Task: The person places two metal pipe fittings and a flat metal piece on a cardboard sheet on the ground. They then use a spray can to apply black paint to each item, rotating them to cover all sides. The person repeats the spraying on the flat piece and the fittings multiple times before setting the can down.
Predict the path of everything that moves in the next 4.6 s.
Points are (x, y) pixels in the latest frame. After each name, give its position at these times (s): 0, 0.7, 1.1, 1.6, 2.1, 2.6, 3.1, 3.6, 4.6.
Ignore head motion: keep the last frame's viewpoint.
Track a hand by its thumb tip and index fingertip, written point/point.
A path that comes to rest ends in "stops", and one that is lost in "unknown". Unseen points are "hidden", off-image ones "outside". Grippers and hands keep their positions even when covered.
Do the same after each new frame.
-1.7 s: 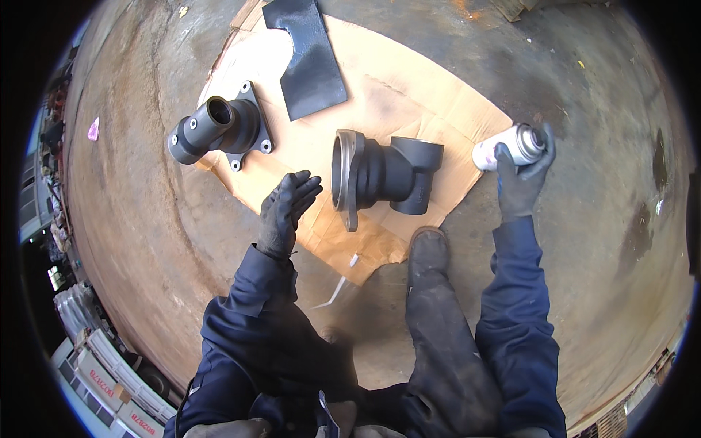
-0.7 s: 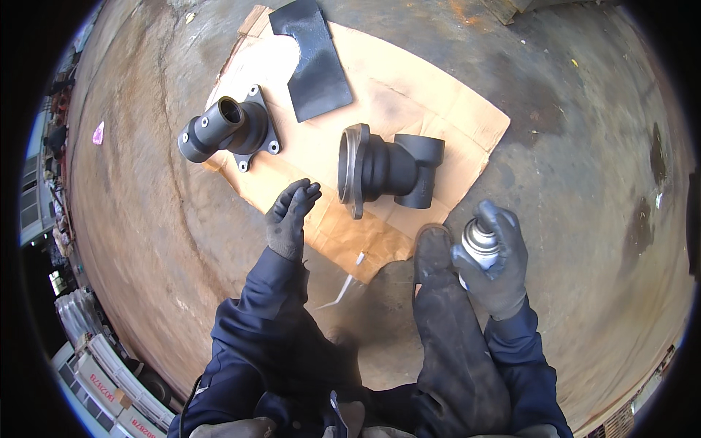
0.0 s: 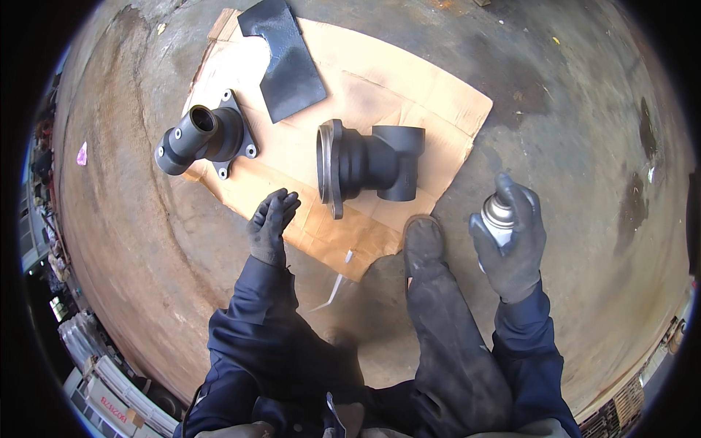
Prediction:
white spray paint can: (497, 222) (454, 230) (438, 244) (432, 237) (464, 187) (479, 114) (477, 122) stops
left hand: (275, 200)/(283, 191) (276, 198)/(285, 191) (276, 192)/(284, 185) (277, 192)/(287, 185) (275, 190)/(285, 183) (309, 139)/(301, 132) (302, 156)/(313, 155) (335, 102)/(350, 139) (300, 187)/(324, 179)
right hand: (472, 230)/(492, 184) (442, 238)/(451, 191) (423, 250)/(431, 203) (415, 237)/(426, 189) (442, 184)/(473, 139) (474, 110)/(514, 88) (458, 159)/(463, 147) (452, 123)/(431, 129) (463, 141)/(451, 128)

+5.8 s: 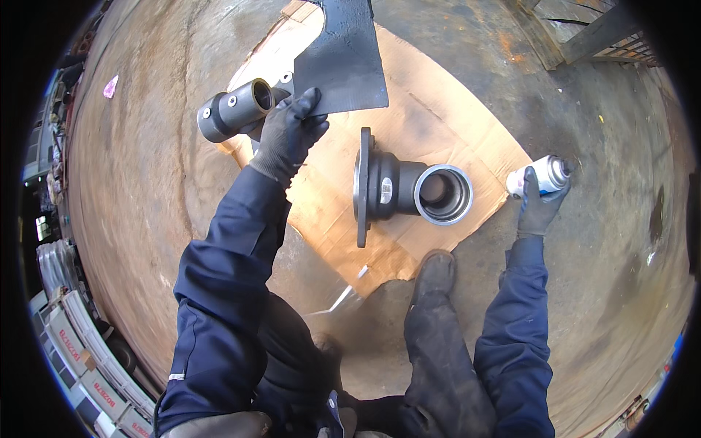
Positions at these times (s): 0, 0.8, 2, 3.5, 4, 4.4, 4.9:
white spray paint can: (539, 177) (505, 261) (461, 272) (394, 276) (388, 228) (391, 176) (396, 173)
flat black notched plate: (348, 46) (317, 160) (335, 139) (340, 127) stops
left hand: (310, 96)/(316, 100) (291, 257)/(298, 241) (303, 225)/(306, 211) (305, 215)/(308, 200) stops
right hand: (526, 170)/(559, 164) (529, 243)/(543, 198) (479, 248)/(493, 199) (399, 277)/(389, 235) (395, 235)/(385, 185) (401, 185)/(392, 129) (404, 179)/(399, 126)

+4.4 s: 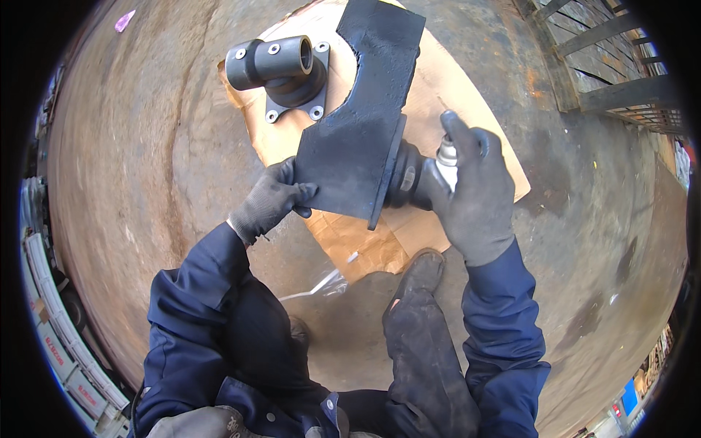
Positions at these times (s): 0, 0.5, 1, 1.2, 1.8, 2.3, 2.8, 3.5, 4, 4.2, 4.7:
white spray paint can: (447, 162) (452, 160) (414, 255) (449, 245) (468, 261) (514, 237) (513, 200) stops
flat black notched plate: (372, 104) (374, 104) (372, 105) (371, 103) (365, 98) (334, 90) (324, 89) (338, 99) stops
left hand: (317, 185)/(320, 171) (316, 185)/(320, 171) (316, 185)/(319, 170) (315, 184)/(318, 171) (310, 180)/(315, 169) (293, 179)/(296, 166) (285, 177)/(291, 163) (296, 182)/(299, 164) stops
right hand: (436, 175)/(449, 122) (439, 171)/(454, 120) (407, 260)/(406, 218) (427, 248)/(452, 205) (444, 262)/(479, 225) (505, 228)/(544, 218) (496, 212)/(517, 197) (380, 238)/(403, 185) (422, 213)/(426, 193) (419, 198)/(422, 162) (405, 226)/(402, 193)

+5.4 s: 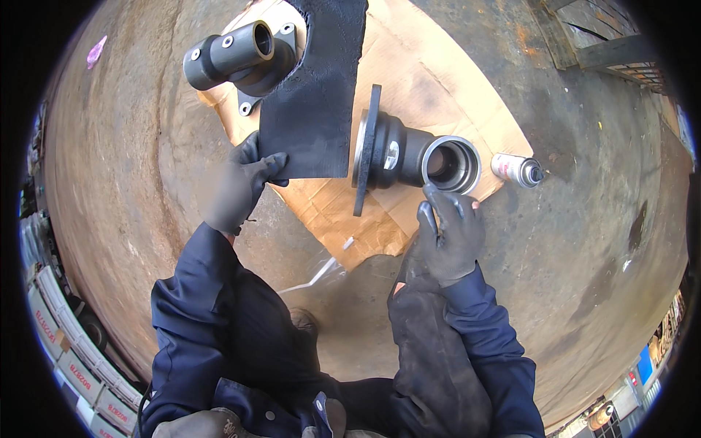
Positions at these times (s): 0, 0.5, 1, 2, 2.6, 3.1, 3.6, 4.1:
flat black notched plate: (324, 74) (341, 92) (343, 93) (343, 95) (343, 95) stops
left hand: (285, 152)/(285, 134) (302, 154)/(302, 145) (304, 156)/(296, 144) (302, 159)/(293, 142) (300, 161)/(293, 146) (294, 155)/(284, 141) (297, 151)/(286, 135) (273, 134)/(265, 128)
right hand: (422, 211)/(426, 193) (407, 166)/(396, 151) (412, 205)/(393, 193) (406, 196)/(395, 185) (391, 239)/(382, 228) (399, 191)/(407, 152) (421, 207)/(439, 175) (402, 254)/(403, 260)

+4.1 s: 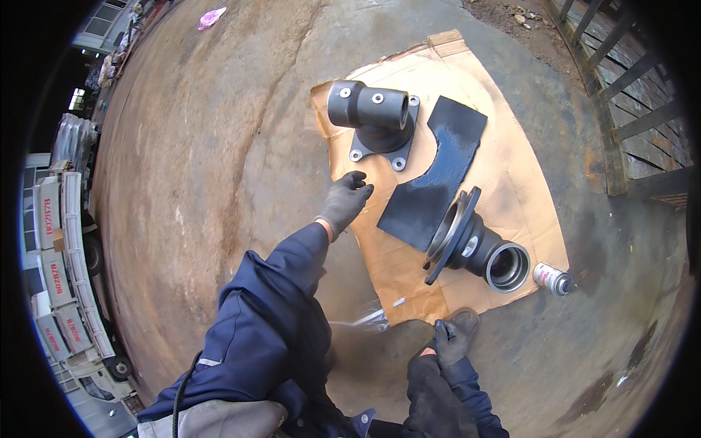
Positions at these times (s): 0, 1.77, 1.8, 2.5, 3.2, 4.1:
left hand: (372, 188)/(364, 178) (389, 214)/(387, 215) (389, 215)/(386, 215) (387, 215)/(385, 216) (373, 200)/(365, 189) (385, 199)/(383, 194)
right hand: (439, 325)/(437, 330) (445, 312)/(449, 304) (447, 307)/(452, 298) (449, 288)/(453, 279) (447, 320)/(453, 309) (453, 322)/(455, 319)

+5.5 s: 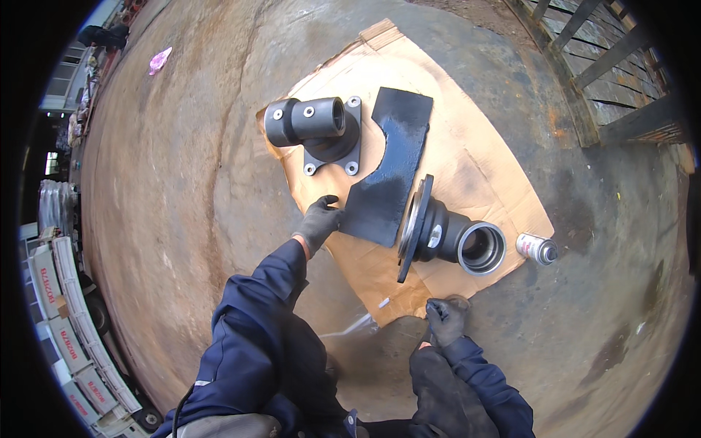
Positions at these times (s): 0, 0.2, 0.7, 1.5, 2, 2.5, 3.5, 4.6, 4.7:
black flanged pipe fitting: (452, 235) (452, 235) (452, 235) (452, 235) (452, 235) (448, 238) (447, 237) (453, 229) (478, 223)
flat black notched plate: (398, 168) (398, 167) (415, 92) (429, 95) stops
left hand: (347, 211)/(339, 201) (356, 215)/(357, 208) (380, 150)/(381, 136) (255, 113)/(244, 109) (381, 206)/(382, 200) (397, 196)/(414, 215) (495, 290)/(496, 260) (456, 225)/(453, 216) (480, 208)/(470, 204)
right hand: (428, 309)/(429, 303) (428, 309)/(428, 304) (428, 308)/(428, 305) (430, 310)/(429, 303) (483, 293)/(497, 278) (495, 260)/(509, 244) (514, 242)/(487, 231) (497, 233)/(475, 222) (524, 232)/(510, 216)

